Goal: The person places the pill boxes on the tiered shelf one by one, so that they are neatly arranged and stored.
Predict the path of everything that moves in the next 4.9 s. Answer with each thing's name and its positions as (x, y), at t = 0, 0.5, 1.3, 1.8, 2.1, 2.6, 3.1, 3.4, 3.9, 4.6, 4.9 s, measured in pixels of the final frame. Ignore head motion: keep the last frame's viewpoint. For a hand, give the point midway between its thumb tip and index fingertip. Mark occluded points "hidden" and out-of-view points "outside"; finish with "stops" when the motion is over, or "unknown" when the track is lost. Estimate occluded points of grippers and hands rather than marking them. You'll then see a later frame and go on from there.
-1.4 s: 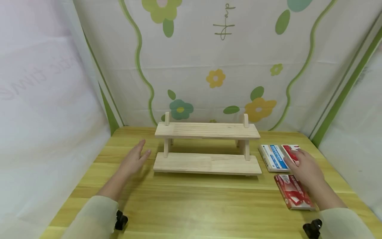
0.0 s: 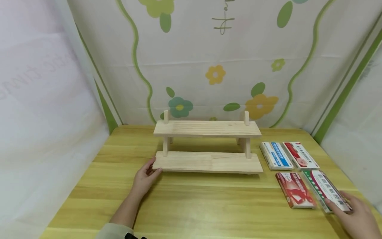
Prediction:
white, green and magenta pill box: (325, 190) (325, 191) (322, 166) (289, 144) (263, 134) (237, 128) (212, 128) (200, 128) (187, 129) stops
right hand: (340, 199) (339, 207) (338, 178) (301, 152) (276, 143) (249, 136) (223, 135) (209, 134) (197, 135) (198, 132) (198, 131)

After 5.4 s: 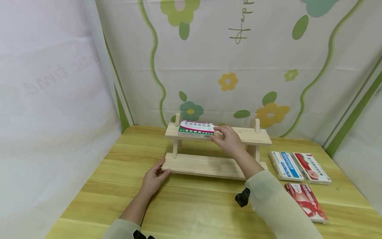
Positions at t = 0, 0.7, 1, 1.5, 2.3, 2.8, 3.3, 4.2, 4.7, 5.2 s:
red pill box: (307, 202) (307, 202) (307, 202) (307, 202) (307, 202) (307, 200) (305, 201) (310, 183) (306, 159) (284, 145)
right hand: (212, 133) (240, 140) (255, 147) (283, 165) (311, 194) (310, 205) (310, 210) (318, 189) (312, 166) (288, 151)

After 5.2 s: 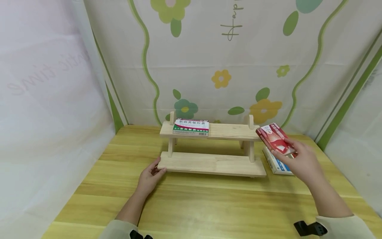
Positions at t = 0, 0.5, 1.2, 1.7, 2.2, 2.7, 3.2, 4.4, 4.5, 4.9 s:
red pill box: (276, 140) (249, 134) (231, 133) (230, 131) stops
right hand: (281, 146) (254, 138) (236, 139) (238, 137) (242, 134) (243, 130) (249, 131) (287, 159) (287, 161) (286, 165)

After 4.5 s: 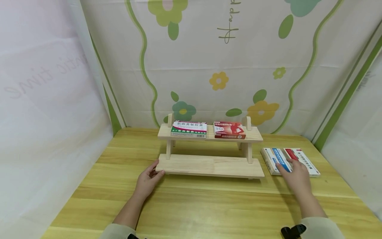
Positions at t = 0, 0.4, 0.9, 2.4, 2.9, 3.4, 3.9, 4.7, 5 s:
blue and white pill box: (276, 161) (276, 161) (276, 161) (287, 139) (277, 127) (256, 121) (230, 123) (197, 143) (191, 153)
right hand: (285, 162) (284, 166) (282, 169) (296, 147) (287, 134) (266, 129) (241, 131) (209, 151) (203, 159)

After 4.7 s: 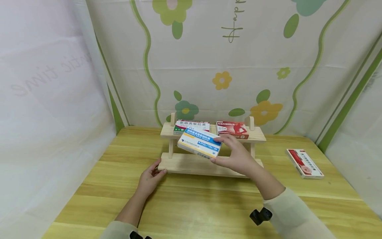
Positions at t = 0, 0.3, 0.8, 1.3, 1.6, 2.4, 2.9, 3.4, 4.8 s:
blue and white pill box: (200, 143) (194, 152) (190, 162) stops
right hand: (212, 150) (205, 159) (201, 169) (199, 171) (200, 167) (210, 161) (230, 156) (260, 152) (315, 170)

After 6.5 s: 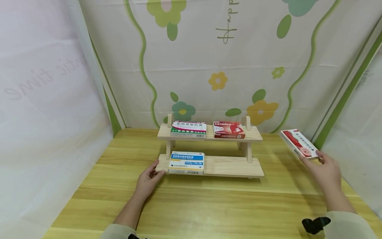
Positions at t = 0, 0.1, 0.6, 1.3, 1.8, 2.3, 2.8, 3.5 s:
white pill box with red stripe: (300, 145) (298, 142) (285, 128) (262, 127) (243, 139) (234, 156) (229, 167) (228, 167)
right hand: (314, 155) (313, 151) (299, 139) (277, 137) (260, 149) (250, 163) (244, 173) (244, 173)

